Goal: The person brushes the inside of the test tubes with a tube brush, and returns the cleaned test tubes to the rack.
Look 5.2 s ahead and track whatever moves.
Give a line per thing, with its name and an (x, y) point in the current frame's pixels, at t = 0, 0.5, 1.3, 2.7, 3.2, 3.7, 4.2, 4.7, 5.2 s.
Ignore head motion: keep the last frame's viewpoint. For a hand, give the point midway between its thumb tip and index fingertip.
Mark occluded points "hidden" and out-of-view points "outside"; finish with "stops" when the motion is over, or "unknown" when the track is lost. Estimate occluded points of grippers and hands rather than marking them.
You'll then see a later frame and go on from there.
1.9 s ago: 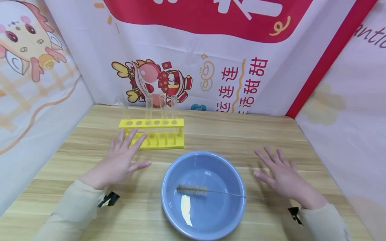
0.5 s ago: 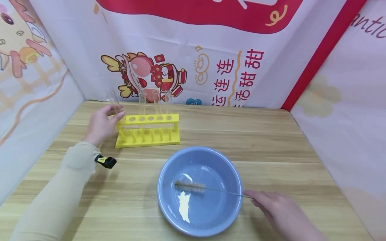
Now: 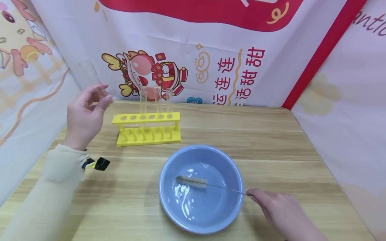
wire tube brush: (213, 185) (220, 184) (237, 174) (221, 173) (214, 173) (196, 173) (192, 172) (190, 174) (188, 177)
clear glass test tube: (99, 87) (135, 142) (146, 157) (160, 160) (163, 159) (182, 168) (186, 169) (183, 173) (180, 175)
left hand: (110, 93) (139, 145) (150, 156) (164, 163) (170, 162) (185, 166) (191, 167) (187, 175) (185, 173)
right hand: (245, 196) (259, 194) (280, 188) (262, 188) (255, 188) (237, 191) (231, 187) (234, 184) (238, 185)

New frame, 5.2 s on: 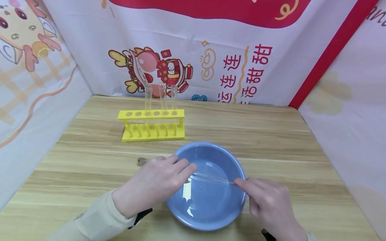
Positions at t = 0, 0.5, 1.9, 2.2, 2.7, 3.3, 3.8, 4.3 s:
wire tube brush: (191, 174) (192, 174) (199, 178) (201, 177) (206, 178) (219, 182) (223, 184) (223, 190)
clear glass test tube: (183, 172) (181, 173) (179, 174) (176, 173) (172, 169) (167, 167) (164, 167) (164, 169)
left hand: (187, 170) (186, 176) (184, 176) (181, 174) (175, 172) (170, 166) (165, 165) (165, 166)
right hand: (240, 183) (245, 182) (250, 185) (254, 184) (263, 189) (273, 196) (281, 202) (271, 210)

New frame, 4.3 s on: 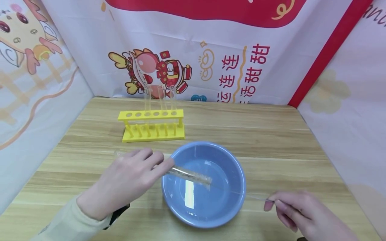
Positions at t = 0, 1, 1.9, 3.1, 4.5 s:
wire tube brush: (222, 187) (220, 188) (204, 189) (189, 174) (211, 178)
clear glass test tube: (163, 167) (160, 166) (176, 179) (182, 169) (157, 166)
left hand: (164, 164) (165, 164) (181, 171) (188, 164) (163, 163)
right hand: (269, 207) (265, 206) (261, 203) (232, 190) (255, 188)

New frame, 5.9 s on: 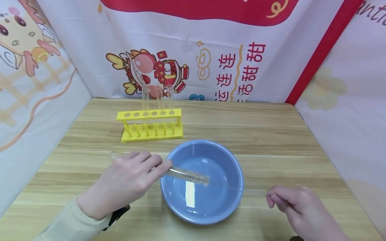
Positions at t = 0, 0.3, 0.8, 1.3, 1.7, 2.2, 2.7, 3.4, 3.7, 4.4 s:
wire tube brush: (220, 184) (217, 182) (214, 180) (192, 179) (187, 175) (187, 175) (186, 170) (202, 168) (207, 166) (229, 167)
clear glass test tube: (157, 167) (157, 166) (157, 162) (177, 172) (177, 172) (177, 172) (176, 168) (167, 163) (161, 160) (138, 154)
left hand: (164, 163) (164, 162) (163, 162) (183, 170) (184, 169) (184, 168) (182, 164) (170, 163) (167, 162) (147, 156)
right hand: (270, 201) (264, 202) (259, 202) (235, 201) (230, 198) (229, 196) (235, 183) (250, 170) (254, 170) (270, 172)

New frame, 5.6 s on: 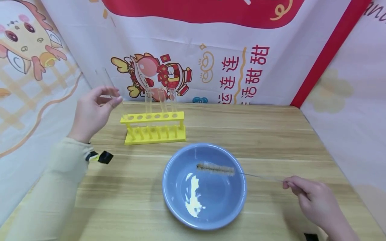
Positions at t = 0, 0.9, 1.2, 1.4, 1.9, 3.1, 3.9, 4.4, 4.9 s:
wire tube brush: (242, 173) (238, 173) (236, 172) (235, 172) (235, 171) (215, 182) (243, 162) (244, 168) (238, 171)
clear glass test tube: (113, 94) (120, 103) (125, 111) stops
clear glass test tube: (148, 110) (148, 110) (148, 110) (148, 110) (148, 110) (148, 101) (148, 134) (156, 152) (155, 154)
left hand: (118, 97) (127, 103) (130, 110) (130, 110) (128, 106) (148, 105) (155, 140) (158, 154) (162, 157)
right hand: (284, 185) (277, 181) (273, 180) (273, 180) (273, 181) (253, 183) (287, 179) (288, 182) (281, 183)

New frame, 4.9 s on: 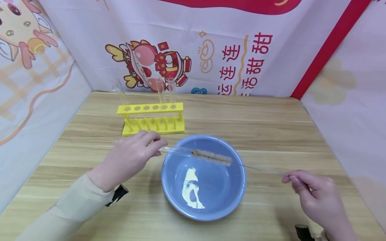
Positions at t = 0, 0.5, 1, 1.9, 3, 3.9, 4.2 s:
wire tube brush: (239, 165) (234, 166) (224, 167) (198, 171) (201, 172) (208, 175) (210, 174)
clear glass test tube: (154, 147) (165, 149) (170, 150) (192, 167) (189, 170) (183, 168) (182, 167)
left hand: (161, 150) (168, 151) (174, 151) (195, 164) (188, 171) (183, 171) (181, 170)
right hand: (283, 177) (276, 177) (265, 180) (239, 184) (251, 176) (261, 182) (265, 183)

